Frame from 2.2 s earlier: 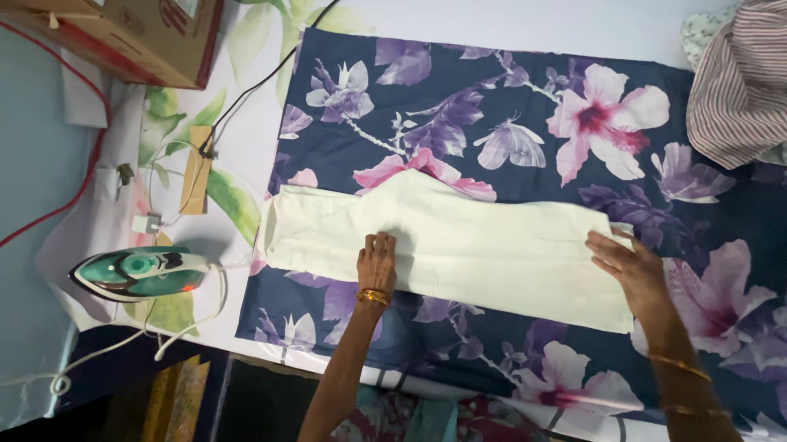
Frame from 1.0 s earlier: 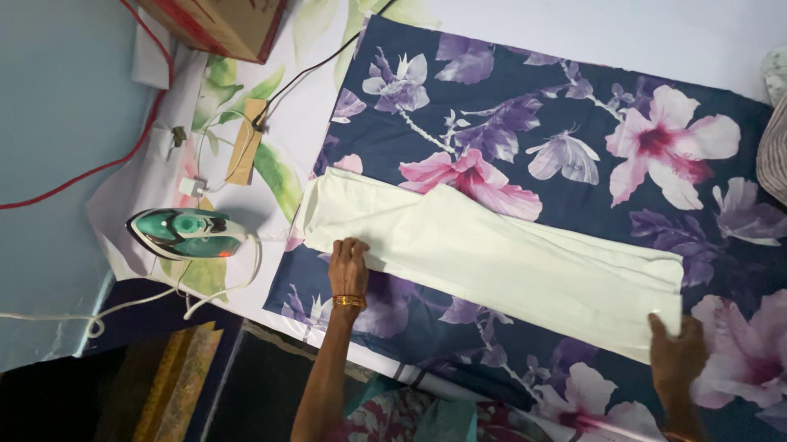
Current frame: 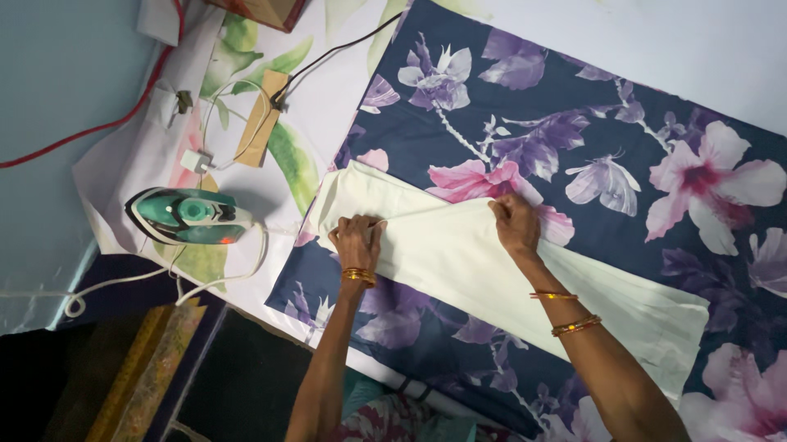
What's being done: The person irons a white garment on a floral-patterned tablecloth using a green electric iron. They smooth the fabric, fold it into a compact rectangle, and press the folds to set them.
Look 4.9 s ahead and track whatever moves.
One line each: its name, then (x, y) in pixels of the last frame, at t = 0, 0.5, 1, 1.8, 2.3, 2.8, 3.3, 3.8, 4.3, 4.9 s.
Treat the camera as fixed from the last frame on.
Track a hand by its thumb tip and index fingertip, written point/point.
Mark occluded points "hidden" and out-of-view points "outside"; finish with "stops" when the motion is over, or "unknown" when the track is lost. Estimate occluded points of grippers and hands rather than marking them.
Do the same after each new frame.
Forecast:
white shirt: (492, 264) (501, 274) (505, 285) (502, 281) (508, 278) (506, 276) (509, 278) (510, 278) (599, 326) (608, 323)
left hand: (382, 224)/(377, 221) (346, 254)/(345, 249) (366, 239)/(361, 251) (339, 235)/(338, 236) (338, 240)/(334, 243) (335, 250)/(324, 245) (331, 234)/(322, 242) (374, 237)/(366, 234) (590, 408)/(597, 395) (493, 297)/(476, 286)
right hand: (491, 204)/(499, 206) (582, 312)/(583, 305) (577, 378)/(568, 371) (622, 356)/(613, 353) (660, 367)/(663, 356) (678, 374)/(716, 385) (452, 265)/(469, 232) (429, 241)/(451, 211) (653, 324)/(609, 285) (730, 331)/(678, 298)

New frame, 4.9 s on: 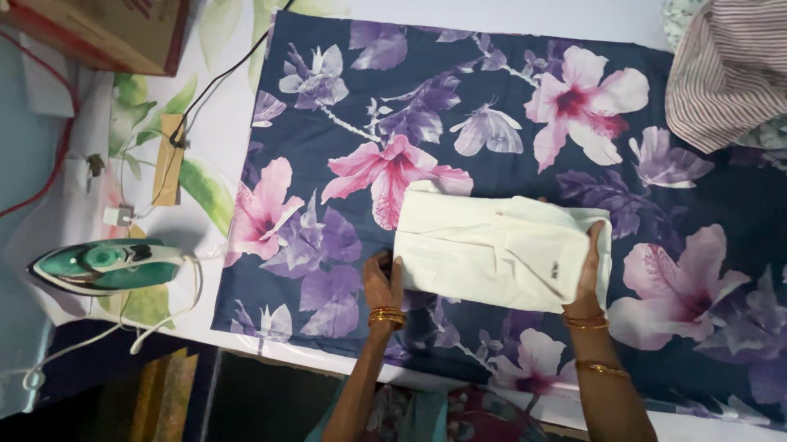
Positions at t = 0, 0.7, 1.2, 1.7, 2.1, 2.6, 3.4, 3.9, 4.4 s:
white shirt: (498, 252) (529, 255) (522, 254) (517, 257) (520, 262) (519, 261) stops
left hand: (398, 259)/(384, 255) (434, 262)/(416, 252) (448, 239)/(429, 238) (430, 220)/(420, 203) (452, 214)/(447, 206) (457, 222)/(457, 211) (453, 233)/(452, 219) (443, 215)/(455, 203) (454, 205)/(460, 171)
right hand: (591, 225)/(551, 211) (607, 261)/(601, 252) (608, 262)/(615, 247) (568, 239)/(572, 216) (503, 230)/(507, 217) (504, 240)/(505, 221) (483, 246)/(483, 230) (460, 258)/(459, 232) (471, 223)/(475, 221)

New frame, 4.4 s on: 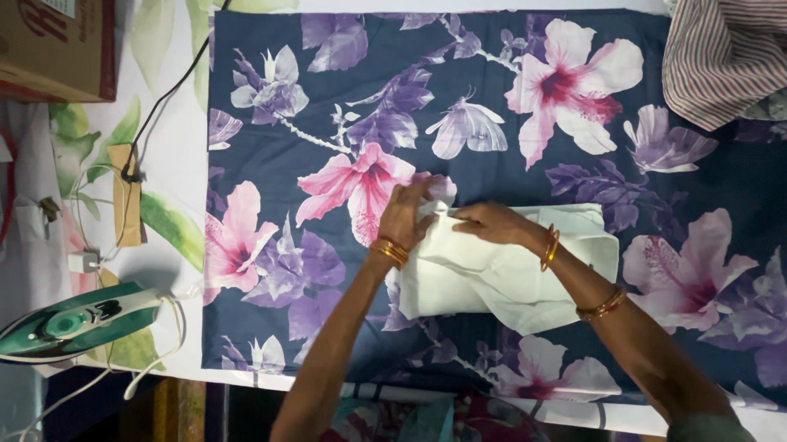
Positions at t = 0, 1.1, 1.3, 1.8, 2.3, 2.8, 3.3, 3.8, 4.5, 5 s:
white shirt: (507, 268) (490, 257) (490, 252) (478, 257) (474, 262) (472, 267) (473, 273) (476, 264) (475, 274) (488, 271)
left hand: (433, 218)/(435, 182) (391, 231)/(378, 233) (405, 249)/(370, 223) (399, 309)/(387, 276) (386, 296)/(397, 272) (400, 289)/(403, 272) (408, 296)/(405, 283) (389, 306)/(406, 284) (373, 295)/(363, 277) (406, 273)/(384, 261)
right hand: (454, 233)/(459, 227) (532, 239)/(538, 222) (543, 226)/(539, 199) (522, 326)/(516, 289) (553, 281)/(555, 277) (563, 275)/(564, 269) (491, 323)/(504, 288) (504, 310)/(471, 290) (509, 334)/(486, 315) (471, 338)/(465, 325)

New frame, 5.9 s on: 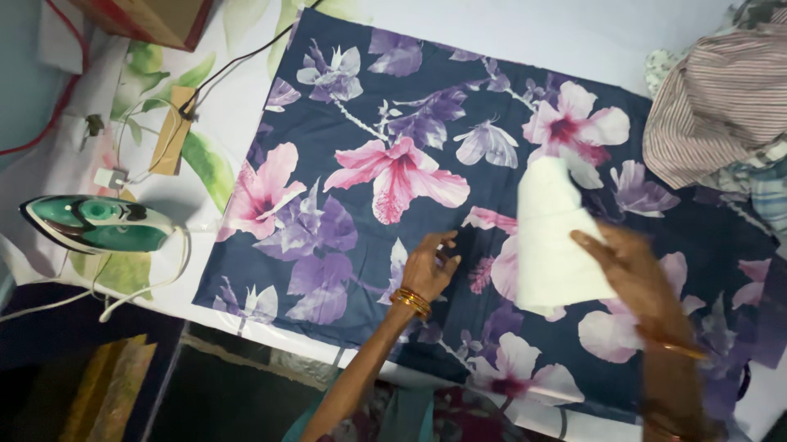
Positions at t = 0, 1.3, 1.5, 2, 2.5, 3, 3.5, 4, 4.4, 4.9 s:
white shirt: (556, 239) (430, 251) (430, 253) (426, 254) (427, 257) (431, 259) stops
left hand: (458, 261)/(453, 234) (354, 272)/(340, 275) (352, 279)/(342, 288) (338, 290)/(325, 283) (383, 270)/(387, 267) (414, 269)/(414, 259) (436, 301)/(437, 280) (460, 302)/(458, 288) (448, 288)/(434, 280) (368, 266)/(355, 254)
right hand: (577, 240)/(572, 235) (519, 248)/(514, 248) (511, 244)/(512, 245) (505, 234)/(504, 238) (492, 257)/(492, 245) (507, 263)/(507, 260) (511, 270)/(508, 256) (516, 288)/(518, 275) (506, 280)/(511, 260) (490, 261)/(508, 252)

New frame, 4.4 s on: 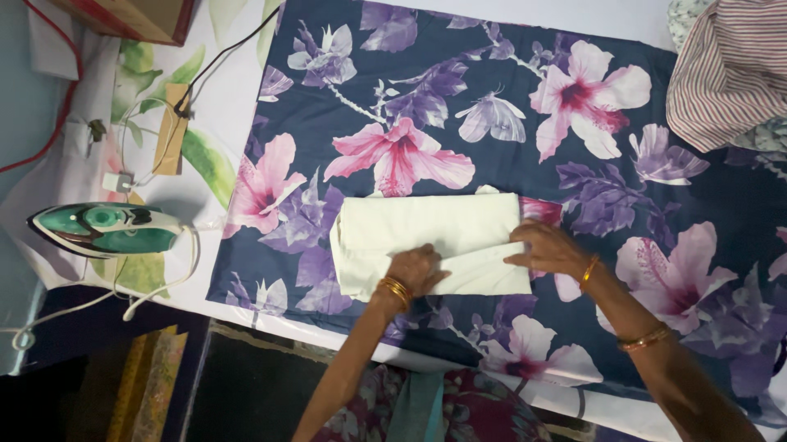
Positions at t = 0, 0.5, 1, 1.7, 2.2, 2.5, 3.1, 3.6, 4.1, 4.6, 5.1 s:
white shirt: (430, 244) (432, 245) (433, 245) (458, 223) (549, 135) (484, 205) (480, 207) (492, 213) stops
left hand: (448, 273)/(435, 264) (366, 253)/(354, 242) (352, 248)/(341, 250) (372, 240)/(371, 230) (402, 258)/(404, 253) (386, 248)/(383, 239) (387, 239)/(388, 222) (391, 229)/(389, 223) (389, 229)/(388, 230) (392, 232)/(387, 226) (385, 222)/(382, 220)
right hand: (508, 262)/(513, 241) (490, 243)/(509, 233) (517, 237)/(522, 249) (524, 211)/(515, 207) (512, 228)/(508, 184) (417, 279)/(420, 246) (412, 263)/(409, 252) (463, 304)/(468, 304) (442, 304)/(447, 311) (440, 302)/(445, 307) (433, 299)/(435, 303)

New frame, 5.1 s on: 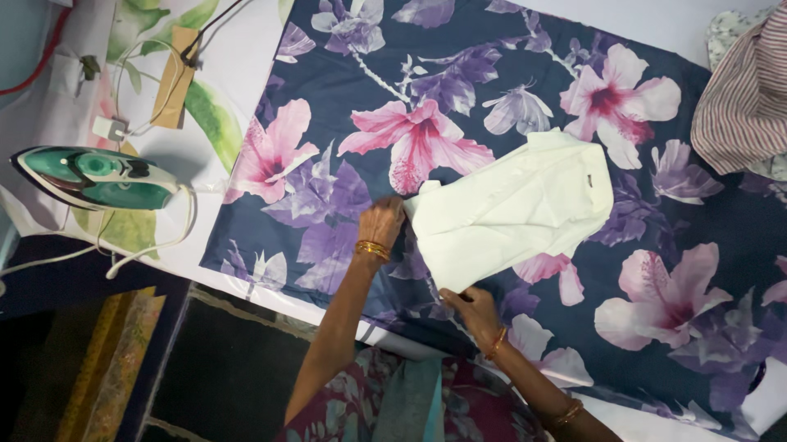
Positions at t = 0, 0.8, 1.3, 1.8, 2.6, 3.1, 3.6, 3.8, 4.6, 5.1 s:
white shirt: (514, 209) (476, 208) (475, 202) (474, 197) (478, 198) (462, 202) stops
left hand: (400, 209)/(397, 207) (369, 211)/(374, 197) (381, 214)/(373, 208) (380, 222)/(371, 218) (399, 218)/(388, 219) (380, 199)/(365, 197) (373, 216)/(375, 188) (380, 210)/(381, 181) (418, 222)/(401, 167) (421, 224)/(428, 215)
right hand: (444, 292)/(443, 296) (410, 268)/(408, 269) (385, 187)/(382, 167) (381, 173)/(386, 161) (377, 178)/(377, 162) (454, 170)/(447, 160) (496, 171)/(489, 163) (509, 176)/(498, 167) (501, 201)/(487, 189) (499, 213)/(472, 197)

